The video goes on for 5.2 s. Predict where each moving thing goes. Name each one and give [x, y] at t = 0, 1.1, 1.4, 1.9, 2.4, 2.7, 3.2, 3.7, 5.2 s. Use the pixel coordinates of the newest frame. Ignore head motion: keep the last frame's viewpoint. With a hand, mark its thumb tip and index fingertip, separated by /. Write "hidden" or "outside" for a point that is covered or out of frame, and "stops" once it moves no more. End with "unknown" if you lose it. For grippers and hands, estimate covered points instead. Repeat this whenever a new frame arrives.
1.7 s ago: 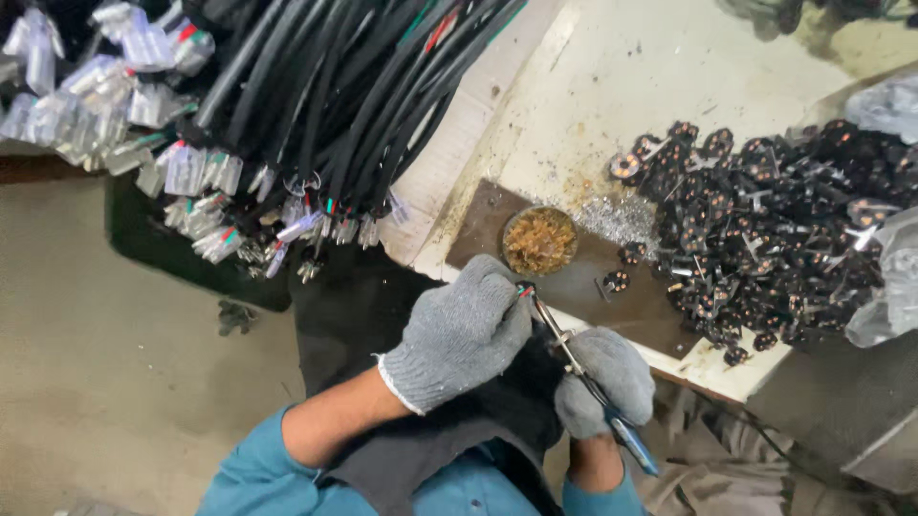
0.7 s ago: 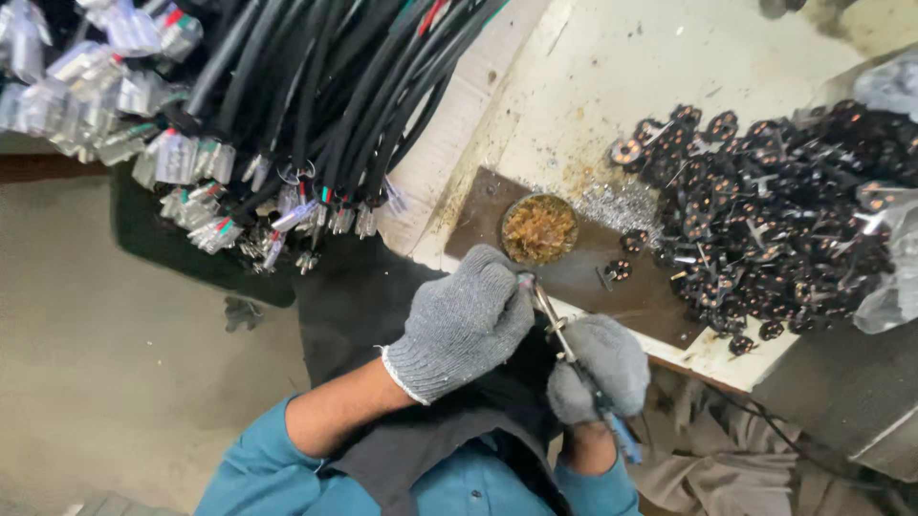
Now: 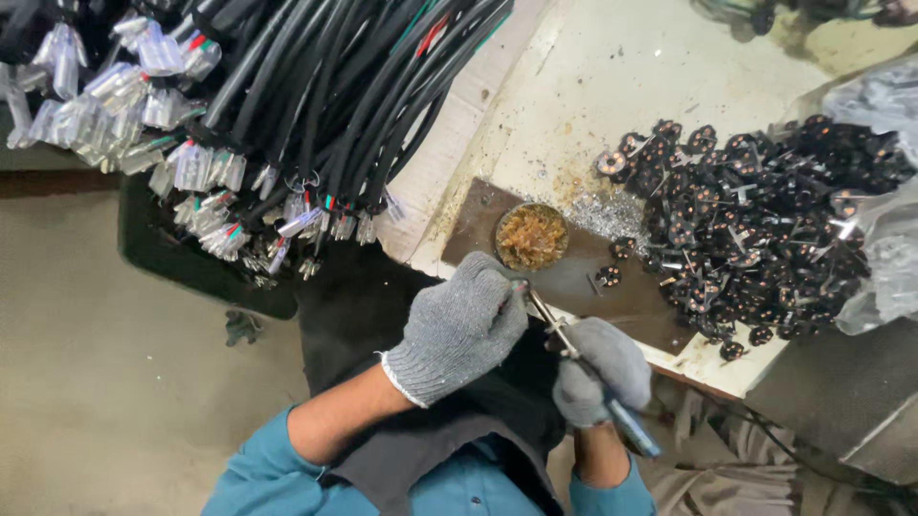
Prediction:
blue-handled soldering iron: [591, 376] [624, 343] [690, 370] [569, 330] [605, 332] [603, 326] [602, 326] [595, 320] [571, 320]
black cable with colored wires: [512, 290] [506, 280] [483, 264] [486, 260] [479, 260] [482, 262] [484, 261] [490, 267] hidden
small round black connector: [608, 277] [608, 277] [608, 277] [587, 274] [569, 272] [559, 271] [562, 275] [557, 270] [543, 276]
left hand: [521, 300]/[504, 296] [514, 289]/[496, 286] [490, 273]/[475, 268] [493, 267]/[477, 263] [486, 269]/[472, 264] [489, 274]/[473, 268] [489, 271]/[473, 268] [495, 276]/[480, 269] outside
right hand: [577, 354]/[568, 341] [603, 313]/[593, 292] [694, 329]/[687, 281] [547, 295]/[573, 281] [586, 282]/[641, 276] [561, 291]/[617, 279] [563, 292]/[617, 277] [557, 286]/[609, 273] [567, 273]/[597, 258]

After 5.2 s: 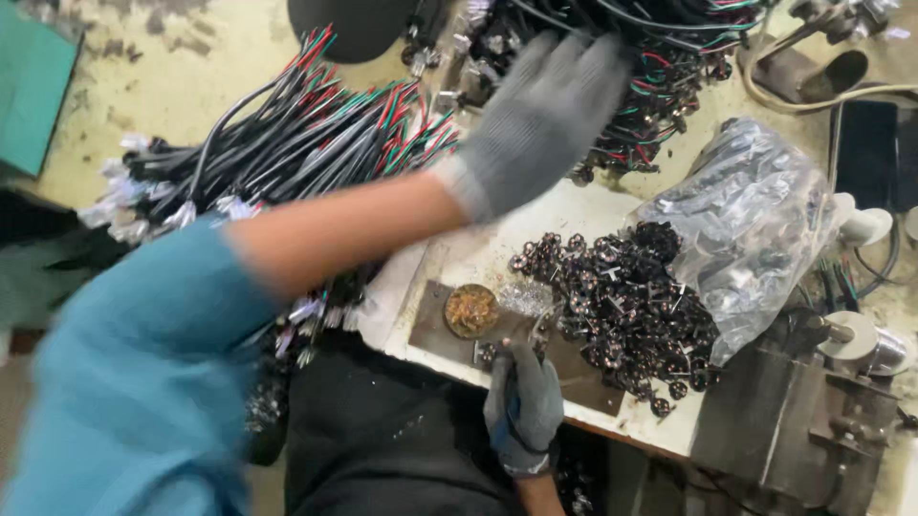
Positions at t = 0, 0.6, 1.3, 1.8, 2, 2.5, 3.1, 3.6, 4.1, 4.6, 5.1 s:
blue-handled soldering iron: [514, 387] [552, 380] [580, 432] [546, 421] [553, 420] [550, 422] [548, 430] [547, 422] [554, 418] [598, 393] [570, 401]
black cable with colored wires: hidden hidden [452, 421] [470, 409] [474, 416] [481, 413] [475, 440] [482, 427] [485, 419] [457, 390] [440, 354]
left hand: [585, 108]/[620, 51] [339, 199]/[303, 183] [443, 428]/[452, 431] [466, 408]/[470, 412] [467, 412]/[468, 414] [470, 419]/[471, 417] [462, 434]/[467, 441] [479, 417]/[481, 427] [481, 432]/[478, 416] [458, 396]/[455, 386] [450, 360]/[442, 345]
right hand: [507, 351]/[522, 333] [540, 368]/[556, 349] [532, 418]/[564, 399] [514, 411]/[557, 379] [506, 421]/[545, 383] [502, 420]/[536, 383] [495, 428]/[536, 389] [494, 428]/[541, 386] [506, 420]/[547, 382] [539, 387]/[592, 370] [525, 384]/[567, 371]

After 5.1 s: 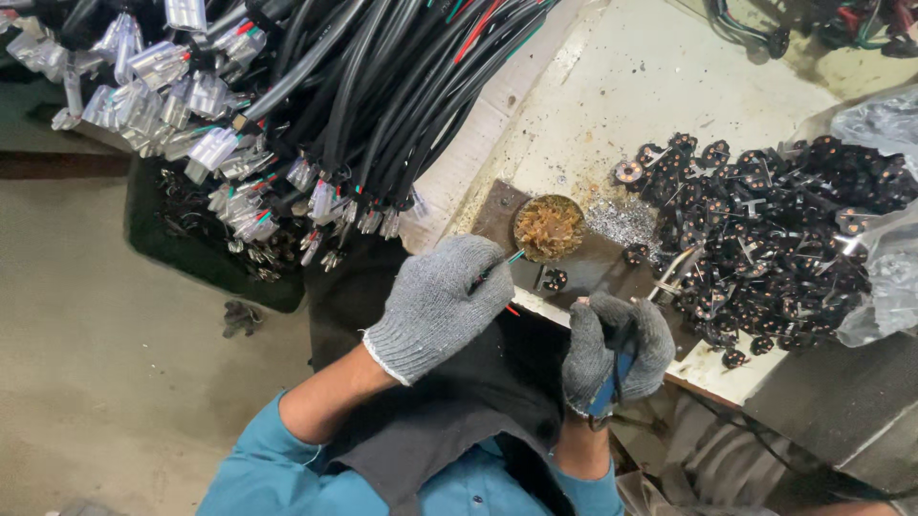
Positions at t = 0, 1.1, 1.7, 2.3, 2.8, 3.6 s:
blue-handled soldering iron: [635, 337] [581, 320] [605, 373] [585, 379] [552, 373] [601, 377]
black cable with colored wires: [495, 269] [487, 281] [504, 300] [508, 302] [512, 303] [518, 300]
small round black connector: [555, 280] [548, 279] [529, 281] stops
left hand: [507, 279]/[498, 258] [510, 289]/[500, 269] [526, 306]/[513, 288] [528, 306]/[513, 290] [537, 307]/[513, 296] [536, 316]/[511, 305]
right hand: [581, 305]/[643, 305] [548, 291]/[562, 284] [589, 365]/[592, 334] [563, 365]/[571, 344] [539, 360]/[547, 348] [574, 361]/[581, 344]

